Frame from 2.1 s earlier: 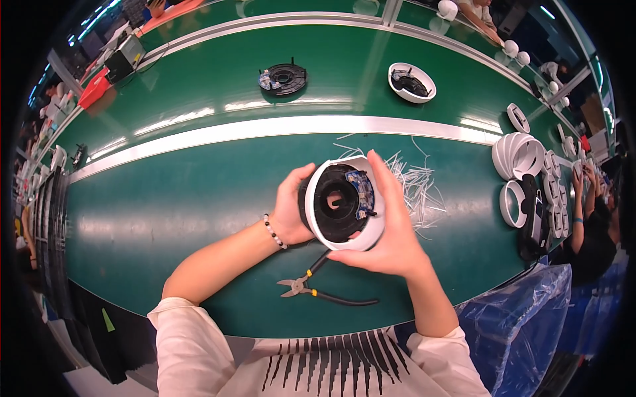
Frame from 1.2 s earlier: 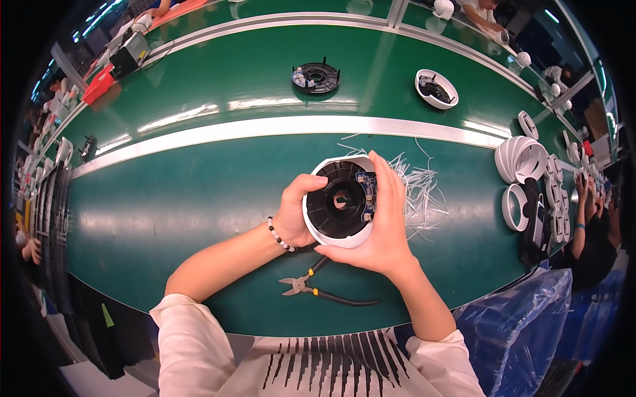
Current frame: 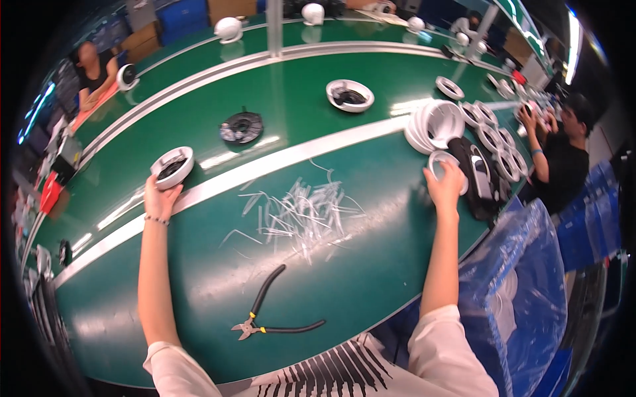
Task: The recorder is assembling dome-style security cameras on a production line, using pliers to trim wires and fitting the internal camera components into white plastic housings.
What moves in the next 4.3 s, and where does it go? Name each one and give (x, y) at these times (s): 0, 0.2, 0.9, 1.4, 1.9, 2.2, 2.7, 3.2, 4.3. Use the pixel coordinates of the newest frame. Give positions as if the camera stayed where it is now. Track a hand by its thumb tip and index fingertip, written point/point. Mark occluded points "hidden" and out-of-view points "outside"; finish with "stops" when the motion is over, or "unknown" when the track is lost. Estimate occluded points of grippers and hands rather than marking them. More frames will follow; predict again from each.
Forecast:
white plastic housing ring: (172, 169) (176, 158) (186, 155) stops
black disc with circuit board: (172, 168) (176, 157) (186, 156) stops
white plastic housing ring: (446, 171) (449, 173) (446, 151) (251, 246) (221, 307) (221, 308) (226, 235) (208, 267) (202, 264)
black disc with circuit board: (241, 128) (241, 128) (261, 126) (210, 203) (189, 210) (187, 211) (209, 226) (219, 250) (210, 259)
left hand: (156, 171)/(165, 172) (155, 163)/(156, 170) (249, 117)/(245, 110) (201, 221)/(191, 199) (190, 235)/(172, 207) (190, 237)/(173, 210) (219, 259)/(201, 214) (186, 224)/(215, 221) (183, 228)/(213, 223)
right hand: (428, 172)/(442, 162) (435, 182)/(439, 176) (447, 172)/(449, 167) (296, 278)/(289, 275) (246, 335)/(225, 273) (242, 334)/(222, 268) (226, 250)/(257, 200) (227, 305)/(226, 212) (218, 303)/(205, 215)

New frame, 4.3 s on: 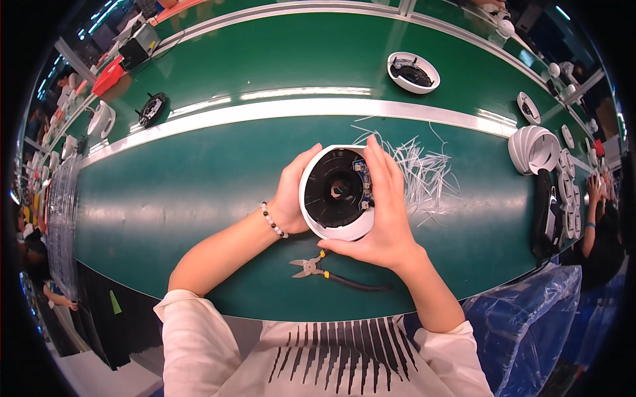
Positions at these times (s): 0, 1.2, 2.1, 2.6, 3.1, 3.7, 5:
white plastic housing ring: (339, 193) (292, 72) (332, 62) stops
black disc with circuit board: (338, 189) (291, 72) (331, 63) stops
white plastic housing ring: hidden hidden (554, 151) (548, 159) (508, 138) (340, 240) (394, 187)
black disc with circuit board: (152, 109) (152, 109) (152, 109) (152, 109) (210, 97) (237, 117) (414, 190)
left hand: (316, 144)/(356, 152) (256, 64)/(271, 64) (281, 145)/(288, 128) (296, 133)/(302, 116) (218, 87)/(216, 82) (278, 91)/(273, 80) (356, 143)/(394, 152)

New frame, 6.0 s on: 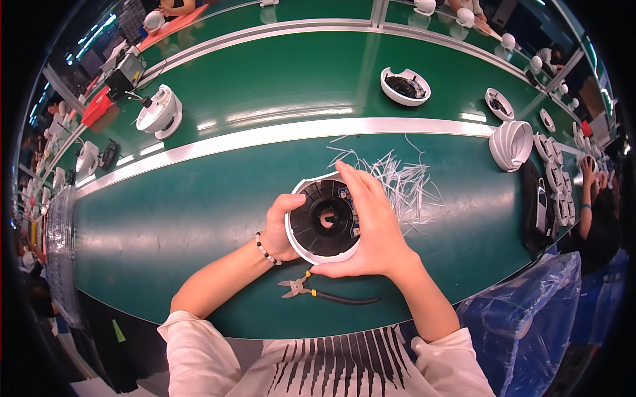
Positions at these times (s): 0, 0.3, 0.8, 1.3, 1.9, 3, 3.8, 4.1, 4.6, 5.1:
white plastic housing ring: (326, 218) (325, 212) (331, 209) (336, 211) (329, 170) (448, 83) stops
black disc with circuit board: (326, 217) (329, 210) (334, 222) (336, 203) (325, 169) (447, 83) stops
black and yellow cutting pliers: (317, 285) (317, 285) (317, 285) (317, 285) (317, 285) (312, 277) (368, 225) (379, 176) (370, 192) (365, 197)
white camera body with wires: (160, 112) (160, 112) (160, 112) (160, 112) (160, 112) (160, 112) (248, 91) (304, 144) (320, 177) (319, 183)
left hand: (299, 193)/(340, 188) (296, 179)/(338, 173) (302, 178)/(341, 194) (304, 171)/(342, 185) (285, 149)/(311, 154) (232, 80)/(245, 92) (246, 133)/(244, 98) (282, 172)/(283, 126) (293, 196)/(297, 142) (291, 201)/(298, 145)
right hand: (323, 262)/(346, 165) (325, 255)/(354, 160) (342, 233)/(359, 198) (343, 235)/(362, 207) (350, 221)/(375, 166) (345, 294)/(322, 240) (403, 275)/(341, 227) (426, 191)/(348, 201) (401, 217)/(335, 212) (362, 233)/(339, 227)

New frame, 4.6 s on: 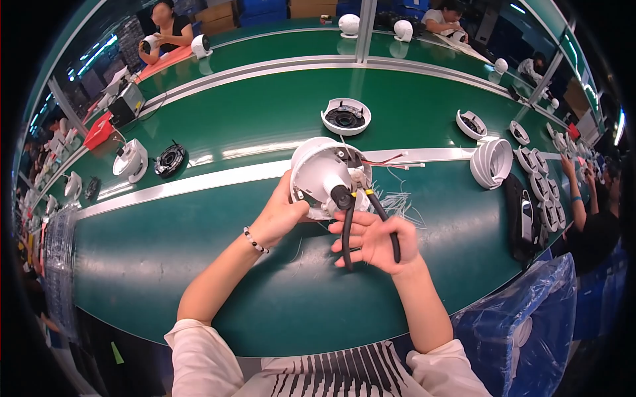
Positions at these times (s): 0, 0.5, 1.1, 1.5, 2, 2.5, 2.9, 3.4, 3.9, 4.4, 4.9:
black and yellow cutting pliers: (364, 201) (360, 206) (352, 230) (310, 295) (318, 254) (303, 280) stops
white camera body with wires: (329, 178) (329, 182) (276, 119) (342, 108) stops
black disc with circuit board: (170, 159) (170, 159) (170, 159) (170, 159) (233, 148) (257, 160) (255, 170) (230, 175) (214, 177) (206, 179) (378, 192)
white plastic housing ring: hidden hidden hidden hidden hidden (499, 160) (507, 162) (341, 283) (301, 253) (287, 252) (343, 196)
left hand: (308, 206)/(310, 168) (306, 209)/(311, 170) (283, 130)/(294, 129) (229, 129)/(234, 137) (219, 143)/(213, 128) (230, 167)/(227, 161) (248, 181)/(241, 170) (252, 180)/(247, 172) (252, 180)/(244, 170) (256, 186)/(245, 172) (311, 207)/(301, 178)
right hand: (386, 216)/(339, 215) (359, 228)/(342, 226) (359, 264)/(332, 247) (318, 314)/(310, 299) (313, 296)/(302, 269) (489, 147)/(500, 150) (508, 149)/(509, 150) (331, 273)/(342, 260) (318, 261)/(323, 222) (292, 285)/(292, 224) (323, 229)/(378, 176)

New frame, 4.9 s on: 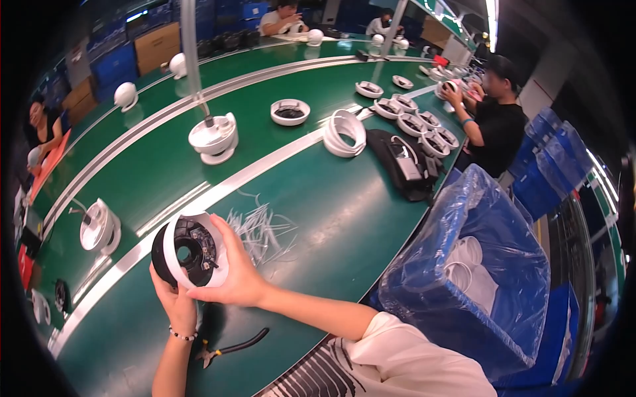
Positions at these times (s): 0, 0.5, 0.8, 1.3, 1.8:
black disc with circuit board: (183, 254) (186, 290) (191, 283) (203, 288) (199, 265)
white plastic housing ring: (196, 252) (187, 282) (199, 282) (210, 286) (203, 264)
left hand: (182, 273)/(161, 251) (150, 264)/(180, 254) (165, 254)/(192, 248) (162, 257)/(208, 249) (173, 247)/(200, 233)
right hand: (195, 292)/(218, 215) (198, 321)/(194, 237) (215, 320)/(200, 234) (232, 320)/(197, 245) (218, 296)/(212, 222)

